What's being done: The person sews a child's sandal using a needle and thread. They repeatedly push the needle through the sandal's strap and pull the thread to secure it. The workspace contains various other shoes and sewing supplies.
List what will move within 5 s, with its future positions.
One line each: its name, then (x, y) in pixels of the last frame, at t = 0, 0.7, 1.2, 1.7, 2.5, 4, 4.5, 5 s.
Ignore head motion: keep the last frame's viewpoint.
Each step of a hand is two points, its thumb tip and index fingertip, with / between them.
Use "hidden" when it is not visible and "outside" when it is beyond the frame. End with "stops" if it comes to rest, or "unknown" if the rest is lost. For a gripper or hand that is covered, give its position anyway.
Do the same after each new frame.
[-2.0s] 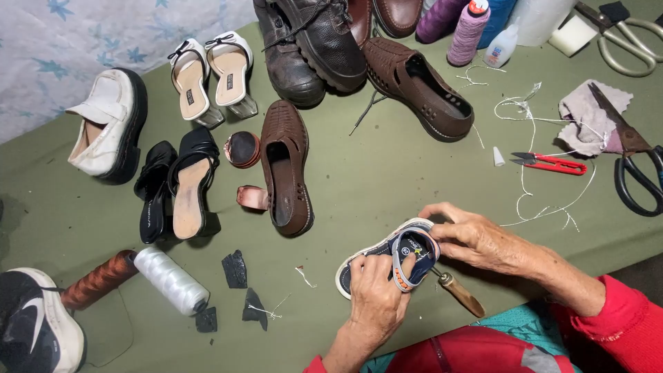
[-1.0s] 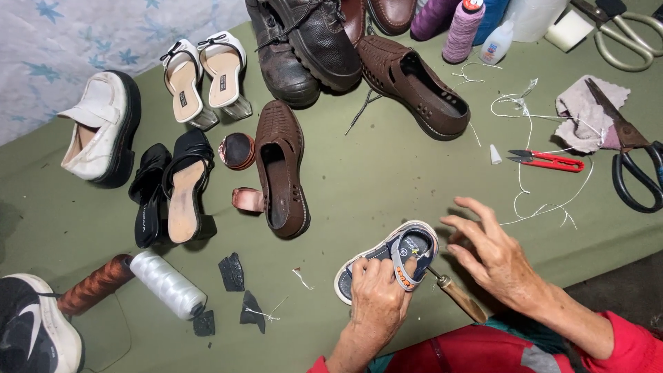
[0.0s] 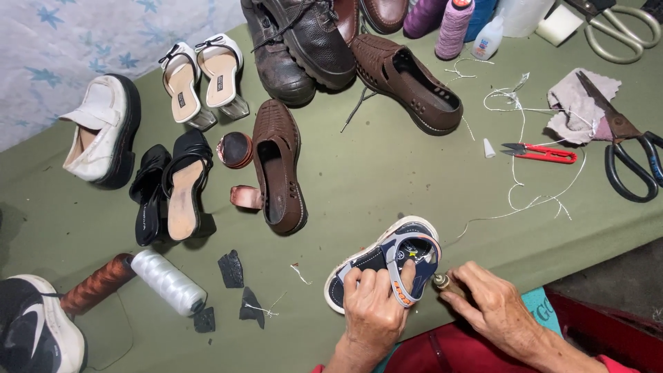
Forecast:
navy and grey child's sandal: (387, 265) (390, 273) (395, 273) (388, 270) (391, 272) (385, 240) (377, 241) (376, 243)
wooden-handled awl: (450, 287) (461, 290) (463, 290) (457, 288) (457, 288) (440, 257) stops
long white sewing thread: (501, 217) (501, 217) (501, 217) (501, 217) (501, 217) (494, 205) (480, 205) (470, 203)
left hand: (409, 281)/(410, 261) (410, 293)/(414, 271) (417, 296)/(419, 271) (409, 294)/(413, 269) (410, 299)/(414, 273) (400, 257)/(409, 239) (394, 256)/(399, 237) (393, 256)/(396, 243)
right hand: (445, 294)/(453, 288) (455, 296)/(447, 284) (449, 297)/(454, 281) (454, 293)/(446, 284) (449, 296)/(450, 279) (438, 234)/(437, 219) (435, 212)/(435, 217) (428, 212)/(443, 220)

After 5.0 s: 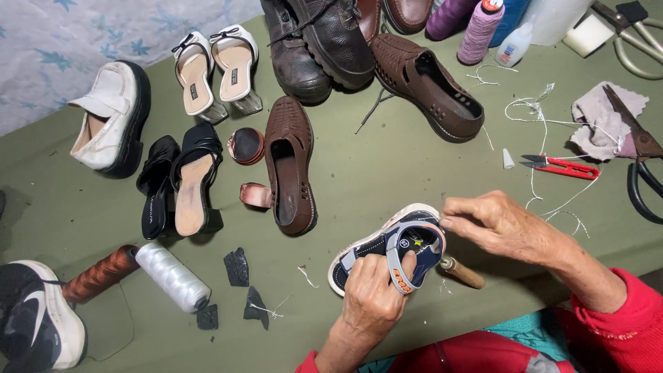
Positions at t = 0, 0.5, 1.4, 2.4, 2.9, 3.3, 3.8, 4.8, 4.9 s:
wooden-handled awl: (458, 270) (458, 270) (458, 270) (458, 270) (458, 270) (459, 285) (460, 295) (452, 272) (452, 272)
long white sewing thread: (497, 220) (501, 218) (503, 219) (508, 218) (516, 216) (516, 216) (516, 216) (495, 238) (493, 238)
left hand: (408, 267)/(411, 253) (413, 269)/(407, 259) (418, 273)/(416, 260) (421, 276)/(427, 266) (415, 278)/(426, 265) (423, 279)/(427, 265) (413, 283)/(425, 265) (419, 276)/(417, 271) (414, 277)/(414, 269)
right hand: (444, 222)/(459, 231) (444, 223)/(438, 222) (449, 226)/(455, 224) (457, 236)/(475, 236) (472, 267)/(475, 256) (447, 290)/(456, 291) (453, 300)/(473, 308) (451, 248)/(448, 243) (455, 246)/(452, 247)

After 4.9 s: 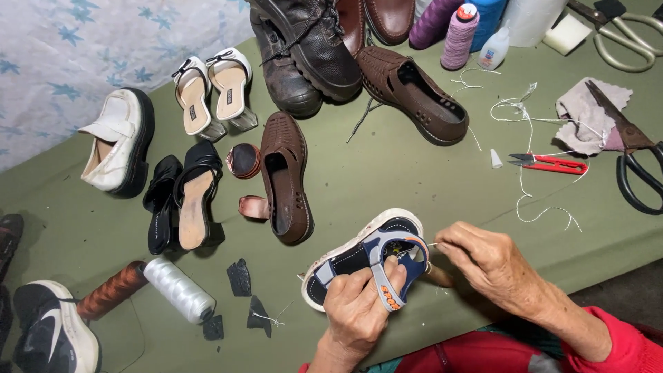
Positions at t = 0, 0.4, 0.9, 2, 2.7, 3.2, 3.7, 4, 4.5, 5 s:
navy and grey child's sandal: (370, 262) (364, 255) (370, 255) (368, 256) (374, 260) (367, 255) (371, 248) (373, 256) stops
long white sewing thread: (477, 236) (492, 215) (487, 218) (484, 218) (481, 218) (456, 211) (424, 228) (424, 228) (423, 224) (432, 232)
left hand: (400, 277)/(400, 269) (384, 276)/(393, 257) (396, 276)/(400, 262) (387, 279)/(394, 256) (391, 280)/(391, 271) (383, 272)/(387, 259) (391, 249)/(385, 249) (380, 238)/(384, 243) (374, 241)/(375, 249) (379, 246)/(382, 256)
right hand: (442, 246)/(440, 247) (444, 239)/(432, 233) (433, 241)/(430, 241) (423, 271)/(431, 254) (426, 251)/(426, 234) (446, 216)/(447, 219) (406, 237)/(412, 239) (408, 228)/(413, 236) (399, 231)/(401, 242) (400, 236)/(408, 243)

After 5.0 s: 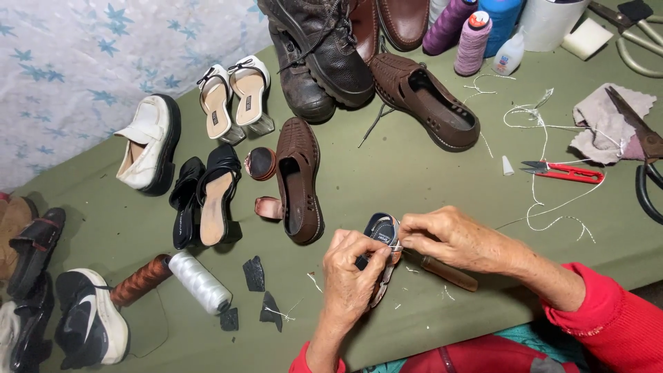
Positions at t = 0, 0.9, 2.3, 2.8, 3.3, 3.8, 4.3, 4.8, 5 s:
navy and grey child's sandal: (380, 256) (375, 262) (387, 262) (387, 266) (388, 267) (390, 267) stops
long white sewing thread: (435, 236) (458, 218) (494, 221) stops
left hand: (384, 248)/(386, 258) (382, 281)/(384, 276) (360, 282)/(380, 261) (397, 273)/(398, 265) (413, 277)/(401, 271) (414, 279)/(399, 271) (417, 279)/(400, 265) (417, 278)/(401, 262) (408, 273)/(410, 262)
right hand: (404, 239)/(412, 247) (434, 217)/(443, 227) (428, 240)/(426, 246) (416, 251)/(411, 254) (413, 254)/(405, 254) (415, 253)/(410, 253) (415, 254)/(412, 258) (413, 252)/(412, 255) (416, 254)/(421, 259)

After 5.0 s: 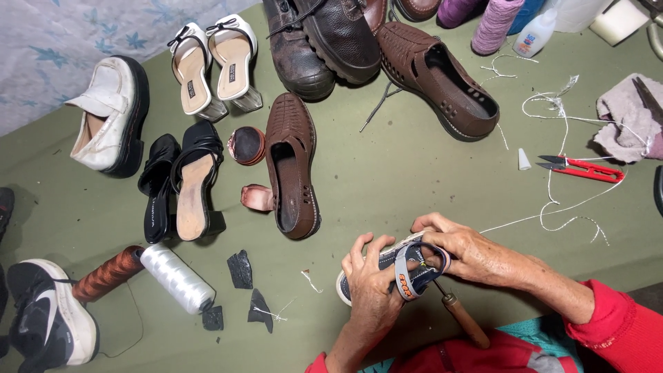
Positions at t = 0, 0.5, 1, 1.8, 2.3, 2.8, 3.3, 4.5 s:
navy and grey child's sandal: (398, 269) (402, 268) (411, 272) (409, 275) stops
left hand: (414, 274)/(417, 263) (414, 274)/(421, 269) (416, 296)/(428, 277) (413, 292)/(428, 274) (419, 287)/(423, 272) (421, 291)/(432, 281) (425, 292)/(430, 281) (418, 286)/(435, 277)
right hand: (424, 255)/(429, 260) (465, 251)/(454, 236) (455, 328)/(472, 323) (462, 322)/(471, 316) (462, 322)/(470, 315) (462, 322)/(468, 312) (482, 292)/(485, 282) (472, 276)/(478, 279)

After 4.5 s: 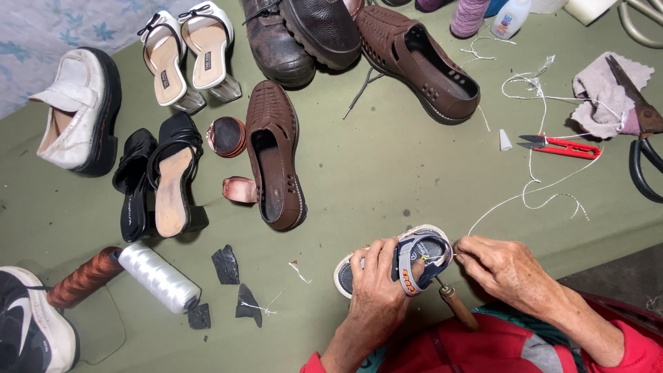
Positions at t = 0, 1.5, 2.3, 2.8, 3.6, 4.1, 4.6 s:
navy and grey child's sandal: (399, 262) (397, 262) (396, 258) (390, 249) (393, 232) (413, 259) (394, 234)
wooden-handled awl: (454, 303) (455, 293) (459, 286) (450, 271) (456, 258) (483, 277) (464, 261)
long white sewing thread: (491, 209) (498, 222) (499, 221) (500, 229) (513, 224) (527, 212) (512, 216)
left hand: (406, 268)/(423, 258) (410, 269)/(419, 259) (400, 273)/(408, 251) (406, 257)/(398, 243) (423, 237)/(395, 205) (439, 280)/(416, 239) (423, 244)/(391, 206)
right hand: (459, 258)/(464, 260) (459, 310)/(453, 292) (463, 296)/(467, 294) (450, 272)/(433, 268) (449, 253)/(445, 268) (474, 278)/(473, 264) (457, 261)/(461, 249)

